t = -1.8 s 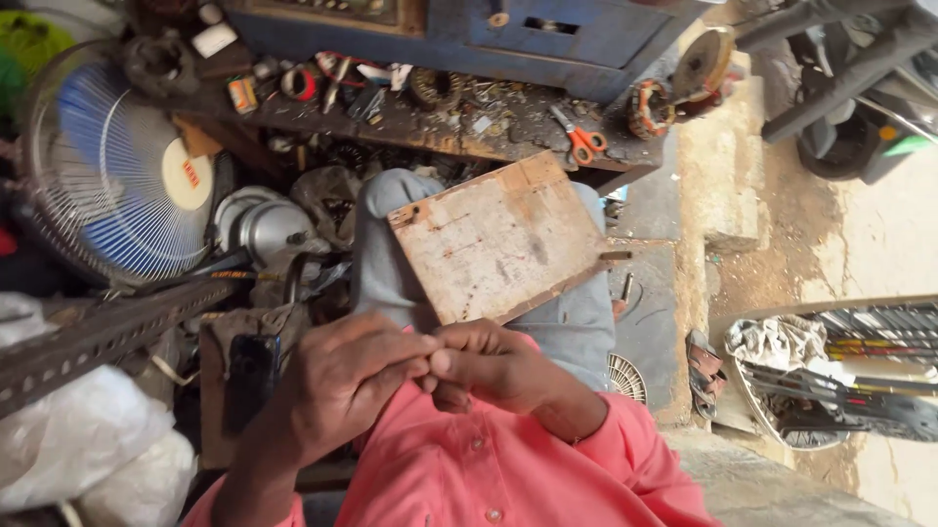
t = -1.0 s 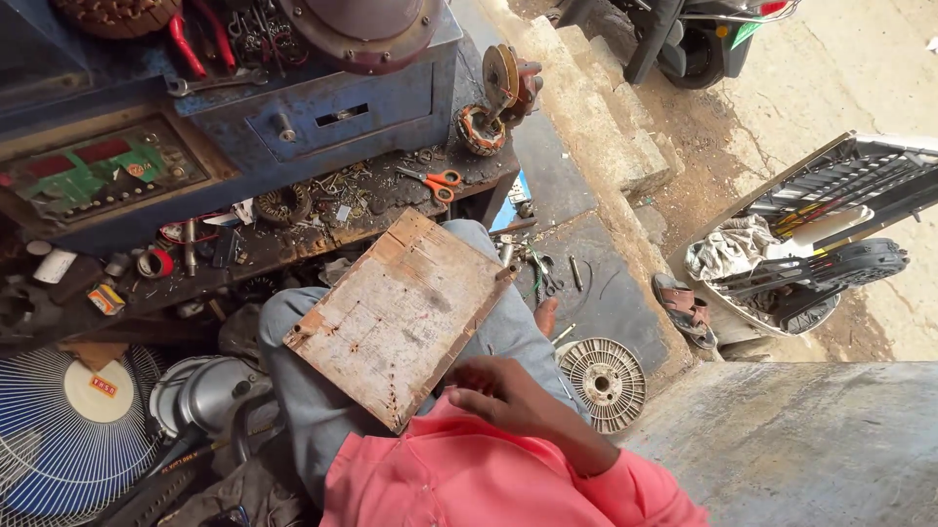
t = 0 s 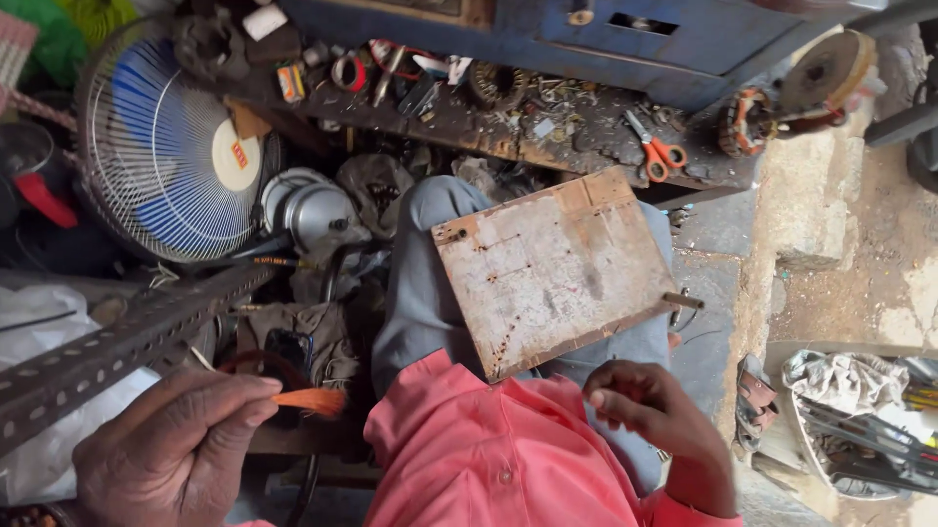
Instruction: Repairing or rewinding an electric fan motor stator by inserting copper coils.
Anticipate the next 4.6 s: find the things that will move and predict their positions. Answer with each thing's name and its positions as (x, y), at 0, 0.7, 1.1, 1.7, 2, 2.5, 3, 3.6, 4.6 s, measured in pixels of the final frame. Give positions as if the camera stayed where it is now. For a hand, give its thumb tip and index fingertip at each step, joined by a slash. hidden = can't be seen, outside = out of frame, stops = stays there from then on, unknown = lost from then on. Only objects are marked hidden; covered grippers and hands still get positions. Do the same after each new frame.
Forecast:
copper wire coil: (293, 392) (276, 351) (282, 351) (284, 349) (288, 363) (449, 474) (377, 446) (360, 409) (387, 413)
short pale tie string: hidden hidden hidden hidden hidden hidden (409, 398) (344, 395) hidden
left hand: (267, 405)/(261, 382) (246, 375)/(245, 350) (257, 364)/(254, 347) (261, 359)/(260, 339) (295, 383)/(291, 360) (427, 460)/(430, 447) (370, 438)/(362, 426) (317, 416)/(312, 380) (361, 417)/(355, 409)
right hand: (594, 393)/(589, 397) (574, 97)/(577, 101) (544, 86)/(545, 84) (562, 85)/(568, 81) (582, 101)/(580, 106) (459, 419)/(461, 435) (414, 428)/(406, 430) (391, 408)/(383, 410) (414, 391)/(411, 400)

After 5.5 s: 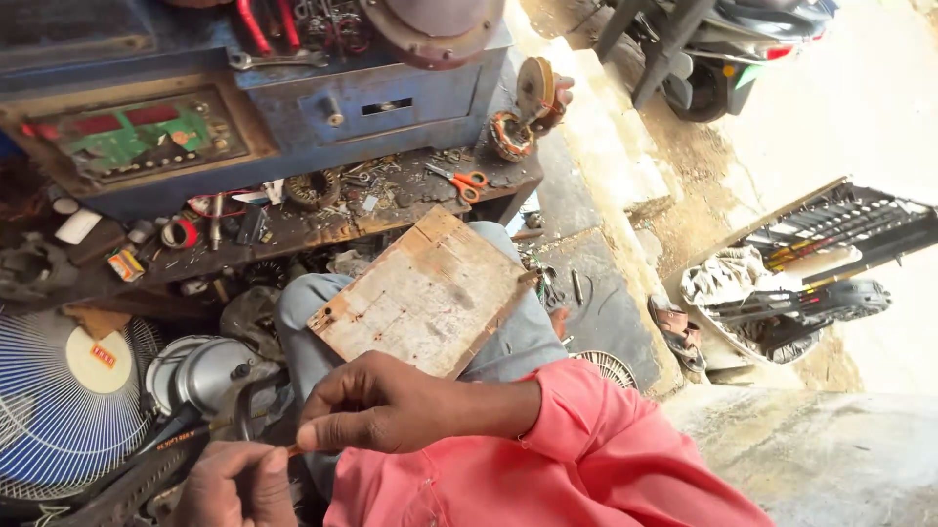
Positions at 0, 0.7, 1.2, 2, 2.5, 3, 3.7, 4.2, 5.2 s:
copper wire coil: (293, 449) (300, 458) (296, 461) (314, 432) (311, 435) (319, 441) (321, 429) stops
short pale tie string: hidden hidden (295, 455) (315, 426) (313, 431) (328, 449) (333, 447) (334, 441) (326, 424)
left hand: (281, 448)/(255, 450) (300, 457)/(287, 456) (286, 473)/(270, 448) (319, 441)/(274, 431) (321, 440)/(264, 425) (311, 437)/(255, 428) (319, 434)/(271, 423) (330, 432)/(276, 418) (326, 431)/(275, 428)
right hand: (310, 442)/(312, 448) (315, 467)/(305, 458) (313, 473)/(318, 464) (336, 436)/(333, 425) (332, 429)/(322, 415) (338, 422)/(330, 416) (337, 422)/(337, 419) (340, 415)/(337, 405) (346, 416)/(338, 410)

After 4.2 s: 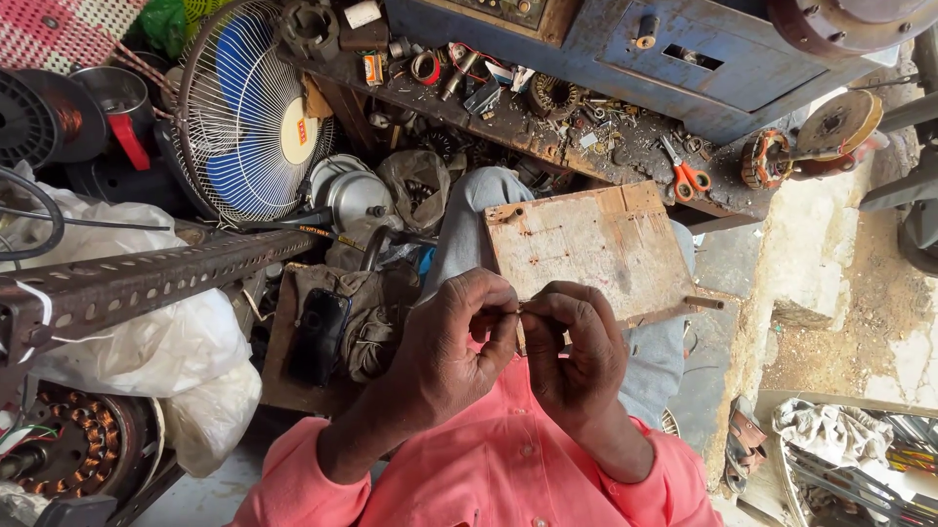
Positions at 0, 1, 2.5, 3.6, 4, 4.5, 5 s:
copper wire coil: (519, 316) (523, 317) (483, 292) (475, 316) (469, 309) (467, 311) (478, 306)
short pale tie string: (520, 331) (525, 313) (528, 304) (535, 362) (539, 354) (539, 348) hidden
left hand: (517, 321)/(497, 281) (519, 318)/(499, 289) (517, 314)/(502, 291) (516, 348)/(516, 330) (535, 373)/(528, 328) (528, 352)/(534, 321) (508, 338)/(516, 309)
right hand: (531, 312)/(537, 303) (537, 317)/(538, 308) (539, 312)/(540, 317) (558, 365)/(551, 356) (555, 353)/(549, 352) (561, 353)/(551, 355) (590, 349)/(583, 355)

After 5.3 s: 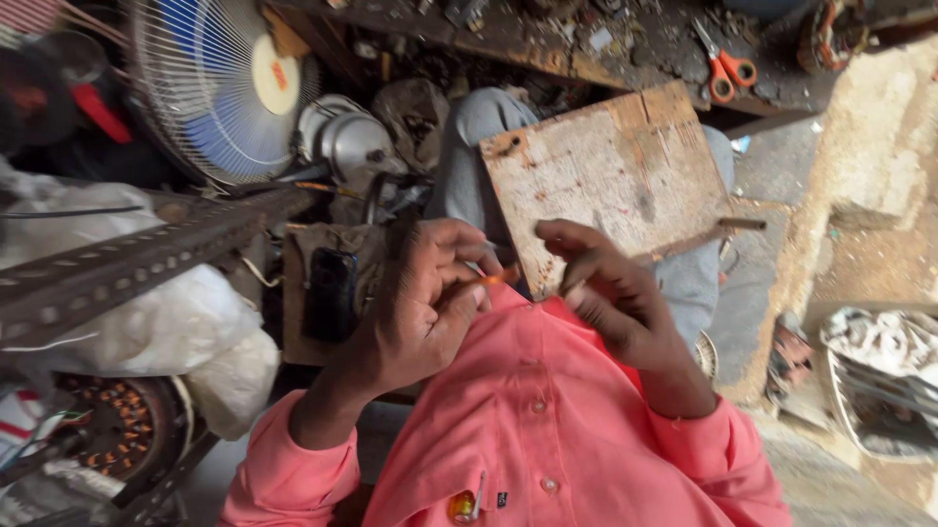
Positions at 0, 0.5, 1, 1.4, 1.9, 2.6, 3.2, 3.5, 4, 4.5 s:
copper wire coil: (491, 275) (477, 271) (469, 253) (465, 255) (477, 268) (485, 287) (506, 302) (509, 286) (506, 328) (494, 297)
short pale tie string: hidden hidden hidden hidden hidden hidden hidden hidden (508, 274) (504, 238)
left hand: (477, 286)/(472, 233) (464, 284)/(471, 256) (486, 293)/(453, 272) (446, 272)/(446, 287) (458, 291)/(448, 253) (478, 310)/(503, 254) (475, 293)/(502, 257) (472, 287)/(492, 255) (479, 295)/(492, 277) (472, 274)/(479, 257)
right hand: (577, 284)/(572, 282) (544, 302)/(537, 308) (530, 303)/(525, 309) (520, 313)/(521, 314) (546, 316)/(543, 318) (600, 315)/(588, 320) (566, 290)/(553, 306) (584, 276)/(570, 293) (525, 258)/(528, 239) (500, 255)/(478, 214)

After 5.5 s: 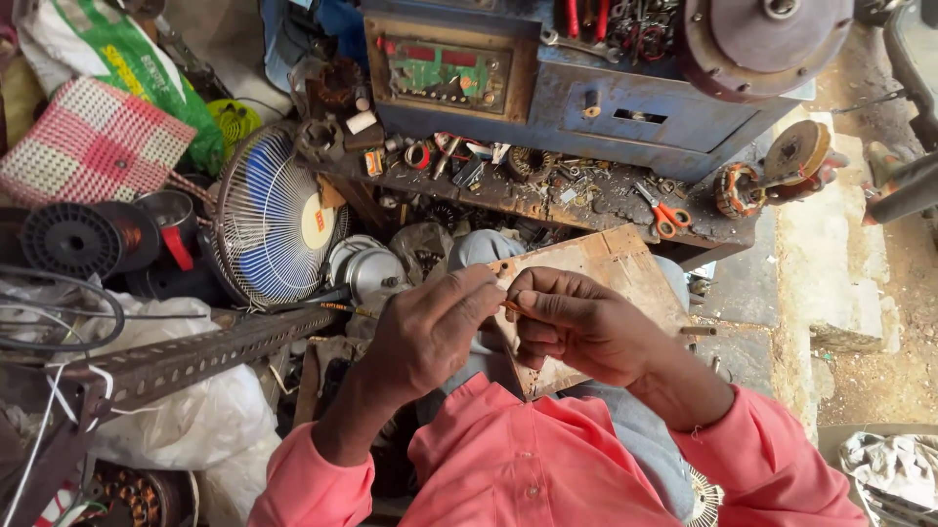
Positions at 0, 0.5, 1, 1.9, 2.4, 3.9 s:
copper wire coil: (509, 315) (492, 316) (493, 325) (484, 337) (485, 328) (491, 332)
short pale tie string: (504, 336) (507, 345) (505, 354) hidden hidden (499, 310)
left hand: (478, 314)/(496, 290) (495, 365)/(504, 338) (488, 361)/(495, 336) (474, 322)/(467, 318) (478, 330)/(468, 318) (492, 322)/(484, 322)
right hand: (528, 293)/(522, 317) (523, 290)/(518, 314) (511, 290)/(503, 317) (489, 329)/(486, 320) (486, 304)/(486, 296) (501, 334)/(499, 322)

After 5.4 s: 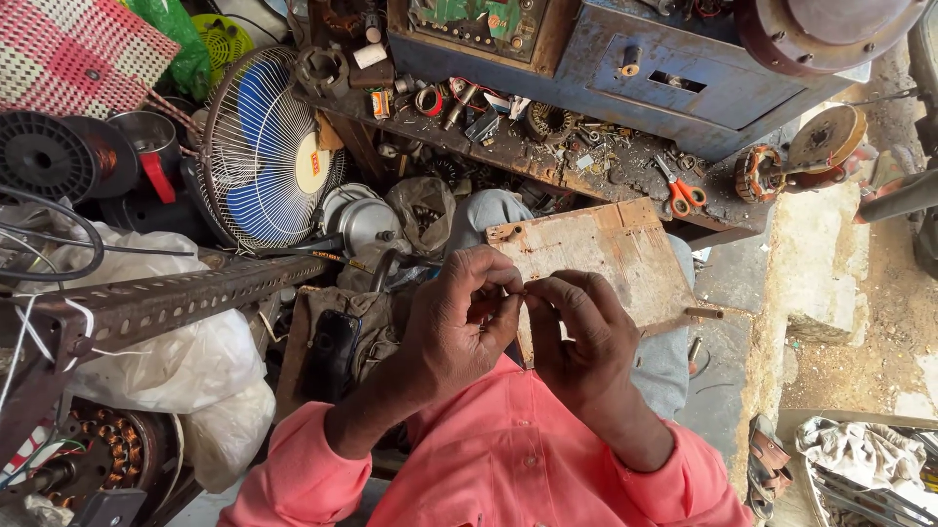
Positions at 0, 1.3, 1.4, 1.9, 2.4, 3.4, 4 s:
copper wire coil: (519, 300) (519, 315) (523, 312) (525, 305) (526, 317) (522, 326) (508, 329)
short pale tie string: hidden (526, 303) (529, 303) (523, 295) (524, 293) hidden (505, 327)
left hand: (518, 299)/(503, 263) (517, 295)/(509, 274) (520, 299)/(514, 279) (516, 297)/(507, 277) (511, 297)/(506, 280) (505, 308)/(503, 282) (491, 340)/(486, 288)
right hand: (536, 294)/(538, 284) (538, 292)/(534, 297) (537, 291)/(533, 297) (533, 301)/(528, 301) (538, 299)/(531, 308) (529, 311)/(523, 317) (526, 316)/(517, 323)

